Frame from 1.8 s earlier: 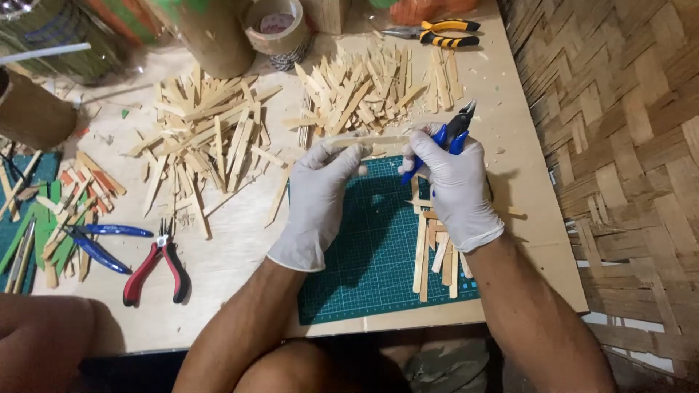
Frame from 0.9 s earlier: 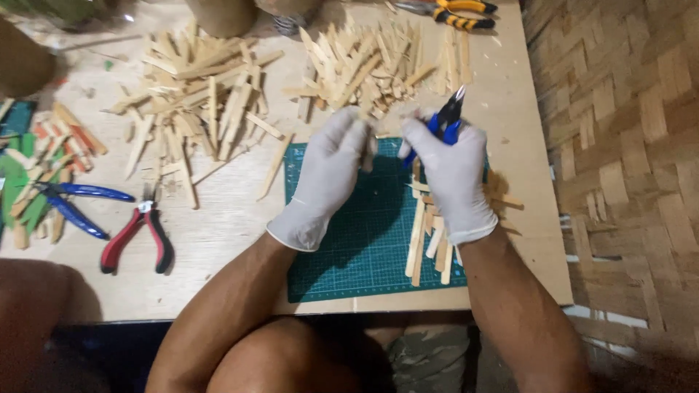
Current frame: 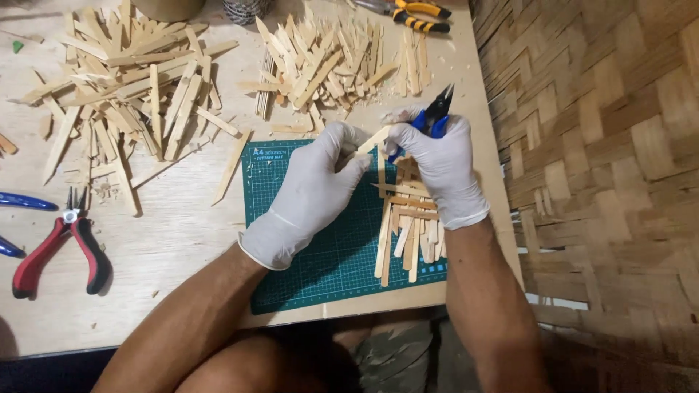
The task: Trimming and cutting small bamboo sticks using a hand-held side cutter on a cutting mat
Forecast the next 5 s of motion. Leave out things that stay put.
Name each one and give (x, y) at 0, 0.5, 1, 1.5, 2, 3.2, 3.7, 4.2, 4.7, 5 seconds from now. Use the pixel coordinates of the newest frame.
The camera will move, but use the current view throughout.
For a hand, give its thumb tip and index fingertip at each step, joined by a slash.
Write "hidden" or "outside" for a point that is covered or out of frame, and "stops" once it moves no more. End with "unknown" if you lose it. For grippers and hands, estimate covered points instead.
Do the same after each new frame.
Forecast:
blue-handled side cutter: (433, 117) (435, 114) (425, 118) (367, 142) (368, 145) (360, 138) (375, 150) (369, 157) stops
pair of pointed bamboo sticks: (372, 142) (377, 139) (363, 117) (344, 109) (347, 112) (343, 113) (347, 121) (348, 142) (349, 148) (351, 149)
left hand: (367, 160)/(366, 150) (374, 160)/(367, 156) (349, 138)/(357, 144) (337, 124)/(350, 121) (340, 129)/(354, 127) (339, 132)/(342, 124) (337, 141)/(337, 116) (330, 161)/(344, 143) (330, 168)/(344, 148) (332, 169)/(344, 152)
right hand: (385, 124)/(393, 122) (386, 122)/(397, 121) (376, 110)/(390, 126) (365, 142)/(362, 146) (363, 144)/(364, 154) (357, 139)/(367, 151) (370, 145)/(380, 153) (367, 159)/(373, 149) (370, 157)/(371, 146) (362, 160)/(380, 158)

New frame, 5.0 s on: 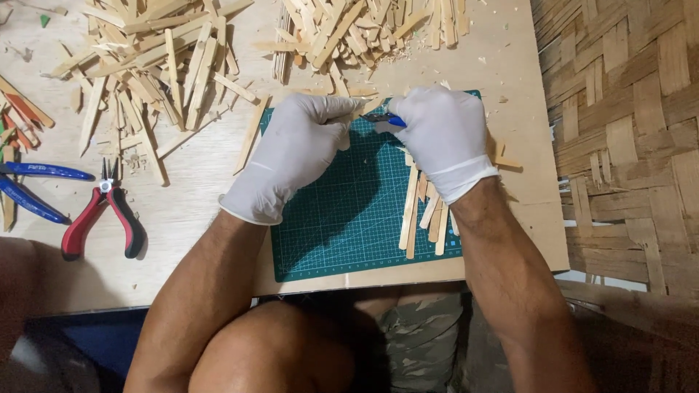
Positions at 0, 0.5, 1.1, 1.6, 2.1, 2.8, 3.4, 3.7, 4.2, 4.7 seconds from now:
blue-handled side cutter: (391, 119) (390, 118) (432, 73) (485, 47) (497, 41) (493, 45) (455, 58) (374, 104) stops
pair of pointed bamboo sticks: (366, 108) (368, 105) (373, 89) (399, 66) (400, 67) (402, 76) (379, 44) (372, 38) stops
left hand: (345, 130)/(358, 112) (343, 125)/(358, 109) (356, 108)/(366, 106) (373, 111)/(368, 64) (367, 99)/(365, 76) (373, 104)/(372, 86) (350, 85)/(353, 79) (345, 81)/(344, 68) stops
right hand: (380, 123)/(399, 120) (379, 98)/(410, 125) (382, 74)/(392, 75) (435, 43)/(446, 54) (445, 36)/(451, 45) (440, 46)/(445, 53) (421, 48)/(421, 52) (365, 102)/(364, 107) (362, 107)/(363, 119) (368, 110)/(365, 114)

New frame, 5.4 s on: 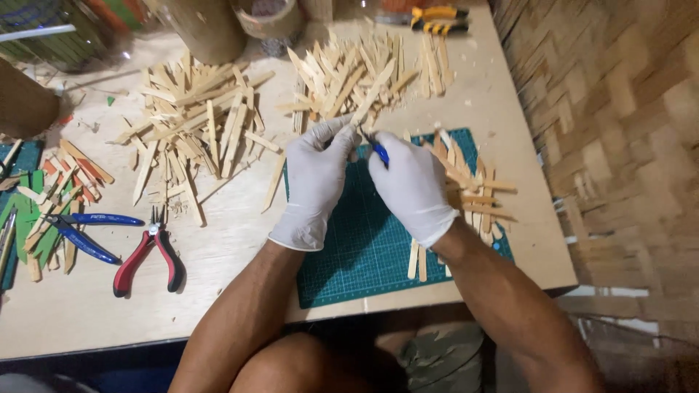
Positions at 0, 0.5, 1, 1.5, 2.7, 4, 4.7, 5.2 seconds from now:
blue-handled side cutter: (377, 148) (402, 146) (398, 146) (401, 148) (400, 147) (447, 102) (455, 101) (423, 120)
pair of pointed bamboo sticks: (372, 95) (390, 117) (391, 125) (391, 126) (395, 130) (375, 115) (377, 115) (384, 142)
left hand: (353, 130)/(356, 117) (362, 144)/(366, 129) (360, 149)/(367, 139) (360, 149)/(367, 139) (365, 151)/(370, 143) (374, 139)/(364, 136) (391, 184)/(383, 160) (377, 161)/(378, 148)
right hand: (375, 152)/(377, 146) (390, 149)/(395, 148) (386, 149)/(397, 151) (392, 151)/(404, 155) (390, 148)/(409, 152) (409, 102)/(415, 105) (416, 98)/(423, 101) (392, 130)/(396, 128)

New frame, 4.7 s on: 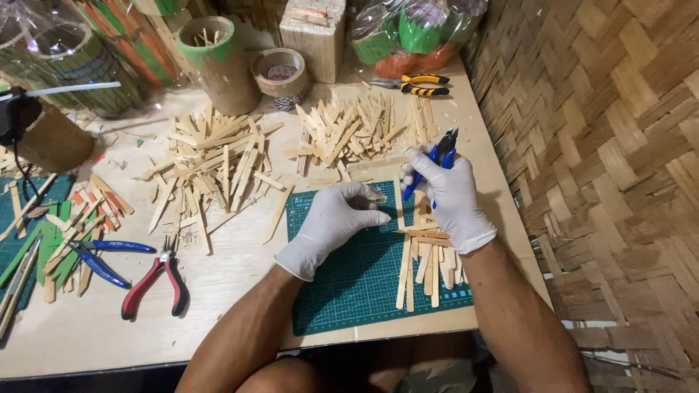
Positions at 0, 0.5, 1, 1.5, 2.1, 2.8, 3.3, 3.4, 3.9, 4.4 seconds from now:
blue-handled side cutter: (442, 154) (416, 168) (417, 166) (412, 171) (401, 178) (397, 178) (426, 122) (407, 124) (536, 272) outside
pair of pointed bamboo sticks: (377, 164) (383, 186) (377, 180) (380, 186) (360, 172) (360, 166) (382, 107) (357, 139) hidden hidden
left hand: (389, 222)/(382, 201) (377, 202)/(377, 192) (383, 204)/(380, 202) (387, 211)/(383, 198) (370, 191)/(366, 187) (372, 188)/(362, 186) (320, 157)/(319, 145) (319, 156)/(318, 145) (339, 163)/(341, 153) (384, 210)/(387, 196)
right hand: (410, 151)/(415, 154) (390, 176)/(393, 175) (379, 172)/(388, 166) (381, 178)/(388, 174) (370, 189)/(377, 183) (371, 191)/(380, 187) (389, 130)/(401, 128) (379, 128)/(390, 134) (482, 244)/(500, 288) outside/(437, 380)

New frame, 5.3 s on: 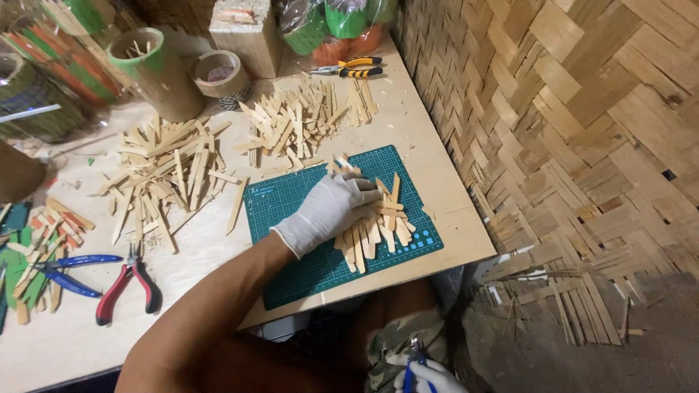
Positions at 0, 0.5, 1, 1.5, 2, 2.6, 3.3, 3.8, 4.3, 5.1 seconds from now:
blue-handled side cutter: (416, 362) (420, 256) (376, 143) (374, 173) (366, 177) (385, 170) (348, 170) (356, 154) (369, 139) (370, 159)
bunch of flat bamboo sticks: (369, 216) (360, 222) (360, 215) (361, 217) (353, 216) stops
single pointed bamboo stick: hidden hidden (364, 195) (357, 200) (340, 206) (341, 197) (321, 188) (302, 182) (348, 147) (345, 194)
left hand: (375, 210)/(379, 193) (359, 212)/(367, 199) (351, 184)/(362, 175) (339, 186)/(348, 179) (321, 203)/(324, 197) (307, 197)/(312, 197) (308, 183)/(316, 179) (301, 167)/(295, 161) (320, 189)/(316, 190) (318, 232)/(317, 218)
right hand: (414, 364)/(394, 361) (397, 270)/(388, 257) (359, 166)/(374, 166) (366, 199)/(377, 197) (360, 205)/(371, 203) (374, 196)/(390, 193) (332, 194)/(332, 188) (339, 175)/(340, 173) (346, 154)/(356, 153) (355, 184)/(359, 179)

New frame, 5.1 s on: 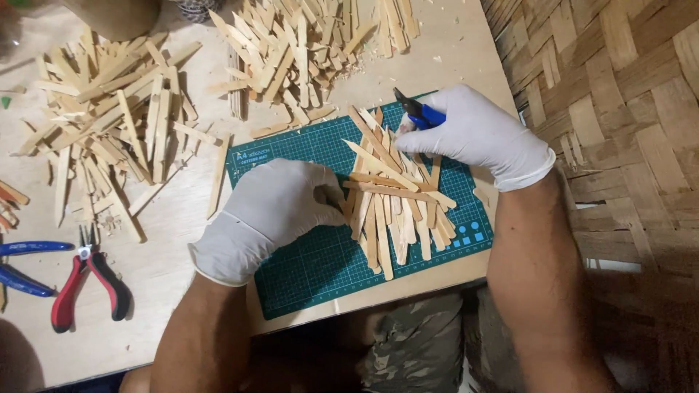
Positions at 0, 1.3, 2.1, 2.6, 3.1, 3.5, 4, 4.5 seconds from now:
blue-handled side cutter: (422, 114) (450, 92) (433, 105) (414, 127) (428, 102) (417, 118) (437, 112) (419, 134)
bunch of flat bamboo sticks: (393, 194) (407, 187) (406, 188) (402, 188) (387, 182) (390, 185) (389, 185) (400, 186)
left hand: (342, 223)/(339, 198) (393, 191)/(401, 186) (401, 206)/(399, 193) (399, 199)/(398, 153) (329, 152)/(326, 142) (341, 169)/(338, 158) (346, 173)/(337, 170) (391, 191)/(386, 178)
right hand: (395, 152)/(401, 143) (423, 117)/(438, 124) (411, 138)/(431, 139) (399, 157)/(418, 152) (407, 133)/(408, 134) (405, 150)/(418, 156) (420, 136)/(429, 144) (402, 163)/(416, 168)

